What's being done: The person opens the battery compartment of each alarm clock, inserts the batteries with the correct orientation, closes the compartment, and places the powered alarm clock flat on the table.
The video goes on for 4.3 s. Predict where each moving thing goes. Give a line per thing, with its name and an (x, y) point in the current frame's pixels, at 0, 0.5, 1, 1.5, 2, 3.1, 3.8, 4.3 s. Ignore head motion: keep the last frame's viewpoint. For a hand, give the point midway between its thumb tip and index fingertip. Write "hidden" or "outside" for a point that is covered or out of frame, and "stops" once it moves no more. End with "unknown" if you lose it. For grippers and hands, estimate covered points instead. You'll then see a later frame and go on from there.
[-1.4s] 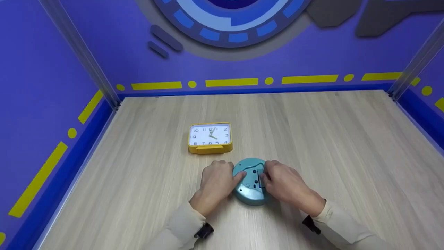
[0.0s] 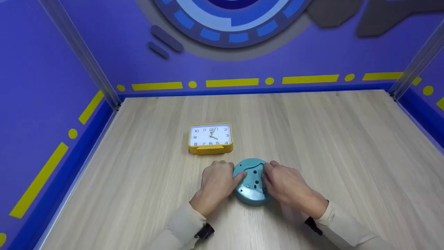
round teal alarm clock: (254, 181) (254, 181) (254, 181) (254, 181) (254, 180) (261, 174) (261, 169) (261, 165)
teal battery cover: (264, 181) (264, 178) (264, 179) (266, 171) (266, 171) (266, 171) (266, 171) hidden
left hand: (240, 176) (240, 175) (241, 176) (240, 180) (237, 178) (247, 174) (248, 171) (247, 166)
right hand: (267, 179) (271, 176) (271, 176) (274, 180) (276, 181) (281, 172) (279, 171) (276, 170)

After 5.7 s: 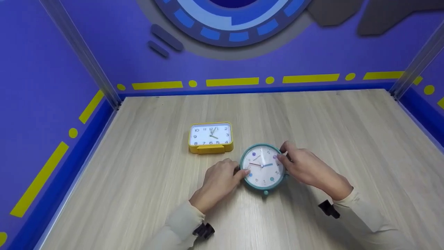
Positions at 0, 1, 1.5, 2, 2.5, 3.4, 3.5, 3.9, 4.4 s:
round teal alarm clock: (263, 167) (264, 174) (264, 175) (264, 175) (264, 168) (269, 154) (270, 152) (272, 146) (272, 141)
left hand: (245, 177) (247, 173) (245, 175) (246, 181) (247, 173) (254, 159) (255, 157) (258, 150) (259, 144)
right hand: (281, 158) (285, 171) (286, 175) (286, 177) (287, 170) (290, 155) (290, 153) (293, 146) (294, 141)

